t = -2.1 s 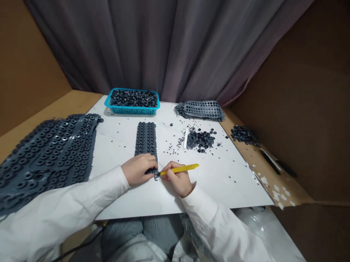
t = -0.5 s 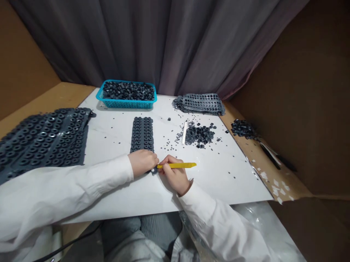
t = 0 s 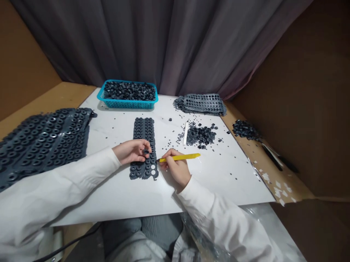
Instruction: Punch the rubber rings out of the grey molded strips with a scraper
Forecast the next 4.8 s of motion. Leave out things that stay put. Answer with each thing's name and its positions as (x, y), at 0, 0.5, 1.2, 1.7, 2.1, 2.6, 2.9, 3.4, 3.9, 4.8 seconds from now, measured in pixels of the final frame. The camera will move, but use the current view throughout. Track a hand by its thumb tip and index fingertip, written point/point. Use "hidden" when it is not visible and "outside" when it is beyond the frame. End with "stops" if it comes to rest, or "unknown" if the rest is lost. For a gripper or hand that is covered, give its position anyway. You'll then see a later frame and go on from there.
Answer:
yellow scraper: (180, 157) (178, 158) (178, 156) (177, 157) (181, 150) (176, 148) (175, 148) (175, 149) (175, 150) (178, 146)
handful of black rubber rings: (145, 152) (147, 150) (150, 148) (145, 144) (141, 140) (144, 147) (145, 147) (141, 141) (143, 140) (146, 139)
left hand: (148, 150)/(149, 147) (153, 161)/(153, 164) (156, 152)/(153, 152) (155, 156)/(153, 159) (146, 134)/(146, 135) (152, 142)/(155, 143) (151, 142)/(155, 144) (151, 134)/(147, 138) (154, 155)/(154, 154) (156, 144)/(156, 143)
right hand: (166, 158)/(164, 159) (165, 159)/(162, 162) (165, 155)/(163, 156) (165, 156)/(163, 159) (167, 149)/(165, 151) (164, 149)/(162, 151) (164, 149)/(162, 151) (164, 149)/(162, 152) (163, 150)/(162, 153) (167, 145)/(165, 147)

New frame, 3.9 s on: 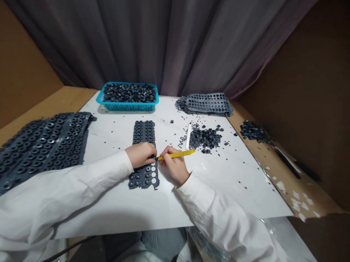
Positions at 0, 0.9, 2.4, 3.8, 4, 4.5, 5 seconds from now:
yellow scraper: (176, 155) (179, 150) (181, 143) (180, 147) (179, 147) (179, 142) (175, 144)
left hand: (154, 160)/(154, 159) (156, 149)/(156, 147) (134, 94)/(134, 93) (117, 75)/(118, 78) (112, 82)/(118, 76) (153, 135)/(154, 135) (153, 152)/(157, 150)
right hand: (164, 155)/(162, 159) (167, 149)/(165, 152) (169, 141)/(167, 144) (168, 143)/(166, 147) (168, 144)/(166, 148) (168, 141)/(166, 144) (165, 145)/(163, 149)

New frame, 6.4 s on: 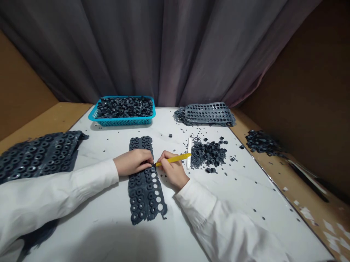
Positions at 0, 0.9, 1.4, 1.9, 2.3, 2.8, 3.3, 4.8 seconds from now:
yellow scraper: (174, 159) (172, 160) (176, 155) (174, 155) (169, 150) (169, 152) (173, 146) (176, 147)
handful of black rubber rings: hidden hidden (147, 151) (143, 149) (140, 147) (137, 145) (145, 145) hidden
left hand: (152, 165)/(152, 166) (149, 147)/(149, 149) (145, 153)/(150, 148) (155, 150)/(149, 152) (152, 160)/(152, 160) (149, 145)/(148, 147) (151, 138)/(149, 144) (153, 144)/(157, 144)
right hand: (162, 159)/(160, 165) (161, 160)/(161, 166) (164, 155)/(161, 159) (162, 156)/(161, 160) (160, 154)/(160, 158) (160, 155)/(161, 160) (163, 148)/(161, 151) (165, 147)/(163, 149)

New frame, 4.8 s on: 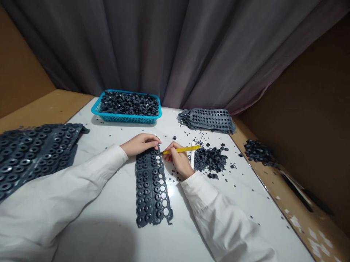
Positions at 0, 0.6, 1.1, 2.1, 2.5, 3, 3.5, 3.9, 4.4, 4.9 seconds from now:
yellow scraper: (182, 150) (182, 150) (181, 150) (183, 149) (182, 154) (180, 154) (189, 143) (185, 148) (184, 148) (182, 148)
handful of black rubber rings: hidden (153, 143) (151, 146) (156, 141) (159, 141) (159, 148) (155, 141) (159, 141) hidden hidden
left hand: (160, 145)/(162, 145) (159, 137)/(161, 142) (156, 148)/(161, 150) (158, 136)/(161, 138) (161, 134)/(164, 139) (163, 134)/(162, 145) (158, 138)/(159, 136) (160, 142)/(162, 138) (155, 142)/(159, 147) (160, 151)/(161, 149)
right hand: (170, 149)/(168, 152) (170, 149)/(168, 152) (169, 149)/(167, 152) (170, 147)/(168, 150) (171, 141)/(174, 143) (166, 145)/(181, 145) (186, 136)/(177, 131) (169, 145)/(169, 142) (169, 149)/(168, 149) (168, 148)/(168, 150)

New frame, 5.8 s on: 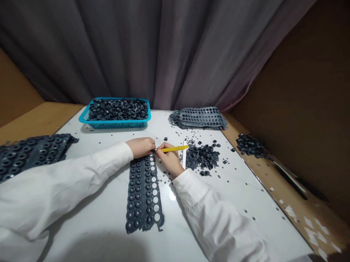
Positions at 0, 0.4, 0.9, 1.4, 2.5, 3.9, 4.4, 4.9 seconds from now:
left hand: (151, 153)/(152, 154) (152, 150)/(152, 154) (152, 152)/(151, 154) (150, 151)/(150, 155) (132, 97)/(134, 99) (152, 134)/(153, 135) (151, 152)/(155, 151) (153, 150)/(152, 153)

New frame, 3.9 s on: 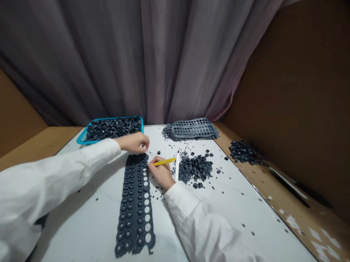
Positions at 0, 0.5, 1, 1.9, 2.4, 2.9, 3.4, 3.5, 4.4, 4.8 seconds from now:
yellow scraper: (163, 162) (165, 161) (164, 160) (167, 152) (166, 155) stops
left hand: (145, 148)/(146, 150) (144, 166)/(148, 166) (147, 164)/(145, 168) (143, 153)/(146, 149) (143, 155)/(144, 155) (147, 160)/(150, 161) (146, 157)/(147, 159) (147, 158)/(147, 160) (147, 160)/(149, 163) (140, 144)/(141, 145)
right hand: (151, 164)/(150, 167) (152, 163)/(152, 166) (152, 163)/(152, 167) (154, 152)/(155, 154) (153, 157)/(153, 159) stops

